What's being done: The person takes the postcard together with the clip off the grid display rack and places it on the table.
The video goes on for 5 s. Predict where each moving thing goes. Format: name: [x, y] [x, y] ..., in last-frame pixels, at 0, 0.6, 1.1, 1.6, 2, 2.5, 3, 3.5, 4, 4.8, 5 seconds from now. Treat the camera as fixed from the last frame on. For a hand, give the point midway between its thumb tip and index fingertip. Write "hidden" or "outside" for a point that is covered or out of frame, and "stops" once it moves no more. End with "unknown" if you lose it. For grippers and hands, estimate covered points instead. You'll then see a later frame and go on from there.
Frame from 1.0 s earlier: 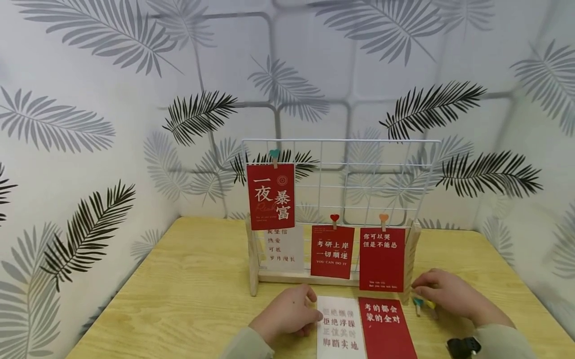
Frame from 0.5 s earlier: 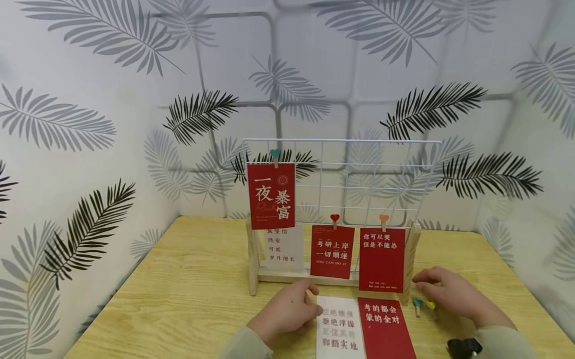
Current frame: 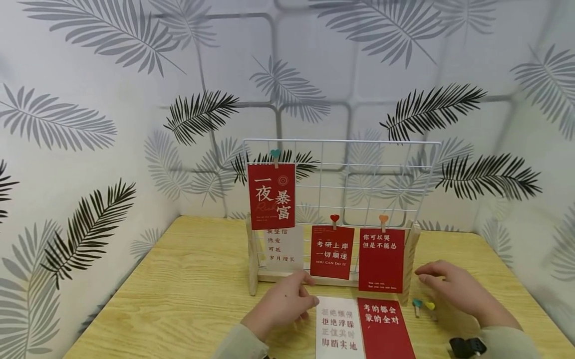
left hand: [317, 284] [314, 277] [310, 267] [303, 257] [297, 248] [285, 238] [273, 222] [261, 211] [251, 200] [256, 195] [258, 194]
right hand: [408, 267] [416, 250] [419, 242] [408, 231] [388, 225] [369, 215] [344, 196] [319, 177] [307, 167] [280, 159] [280, 158]

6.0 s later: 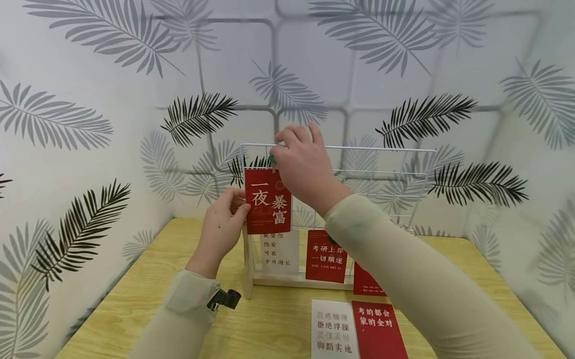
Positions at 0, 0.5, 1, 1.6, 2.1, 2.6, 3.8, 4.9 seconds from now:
red postcard with large characters 一夜暴富: [269, 200] [268, 201] [268, 203] [269, 210] [268, 219] [269, 229] [281, 266] [287, 299]
teal heart clip: [272, 162] [273, 163] [274, 164] [279, 173] [301, 184] [323, 200] [394, 244] [434, 272]
left hand: [254, 198] [254, 198] [253, 199] [254, 207] [252, 215] [254, 225] [267, 256] [274, 281]
right hand: [278, 159] [279, 159] [280, 158] [284, 167] [302, 178] [324, 192] [390, 235] [424, 262]

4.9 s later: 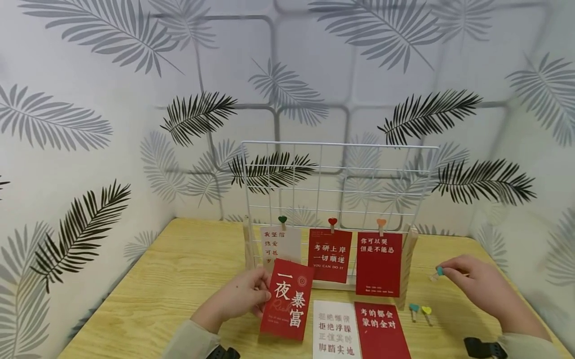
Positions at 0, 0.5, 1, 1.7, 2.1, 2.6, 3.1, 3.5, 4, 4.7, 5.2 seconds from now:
red postcard with large characters 一夜暴富: [287, 300] [286, 306] [284, 312] [288, 321] [289, 324] stops
teal heart clip: [438, 272] [441, 282] [441, 294] [434, 304] [435, 308] stops
left hand: [275, 282] [272, 290] [270, 297] [273, 307] [273, 305] [275, 300] [276, 293] [279, 285] [279, 275] [281, 264] [293, 258]
right hand: [427, 262] [430, 269] [429, 278] [423, 289] [421, 286] [418, 280] [417, 276] [417, 270] [413, 259] [412, 251] [409, 237]

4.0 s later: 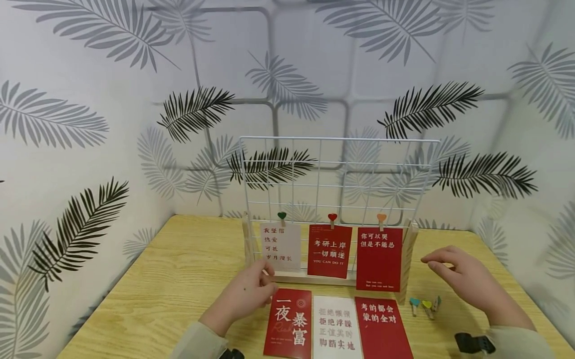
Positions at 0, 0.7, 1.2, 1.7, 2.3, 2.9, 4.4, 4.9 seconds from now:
left hand: [279, 272] [281, 260] [293, 255] [312, 252] [341, 263] [355, 257] stops
right hand: [413, 255] [412, 247] [410, 233] [396, 223] [385, 222] [373, 220] [373, 214] [375, 215]

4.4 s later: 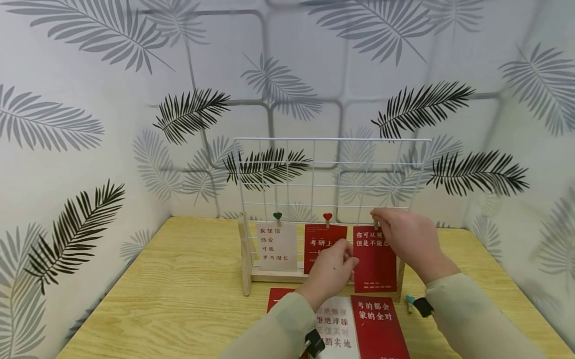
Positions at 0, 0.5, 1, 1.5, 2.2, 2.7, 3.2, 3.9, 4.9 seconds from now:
red postcard reading 你可以哭但是不能怂: [375, 259] [375, 261] [374, 263] [372, 265] [362, 265] [352, 274] [336, 282] [299, 284] [256, 294]
orange heart clip: [376, 220] [376, 221] [378, 222] [382, 220] [392, 220] [403, 224] [413, 233] [424, 250] [436, 281]
left hand: [353, 252] [352, 252] [352, 254] [350, 255] [340, 256] [332, 261] [316, 267] [284, 270] [246, 280]
right hand: [368, 212] [369, 214] [370, 215] [374, 212] [385, 213] [395, 215] [406, 223] [414, 238] [423, 267]

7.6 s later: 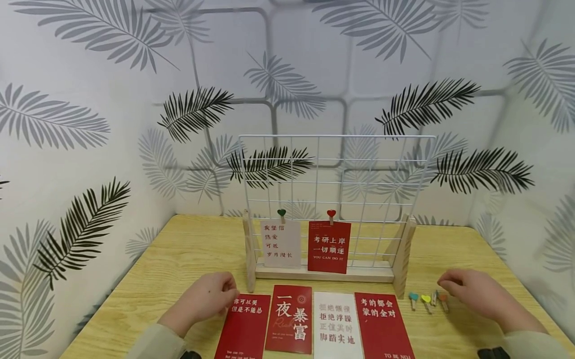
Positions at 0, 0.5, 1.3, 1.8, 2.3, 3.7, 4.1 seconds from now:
left hand: [243, 285] [252, 278] [271, 267] [295, 258] [308, 249] [313, 239] [312, 238]
right hand: [427, 275] [416, 268] [392, 256] [374, 246] [355, 230] [329, 214] [328, 212]

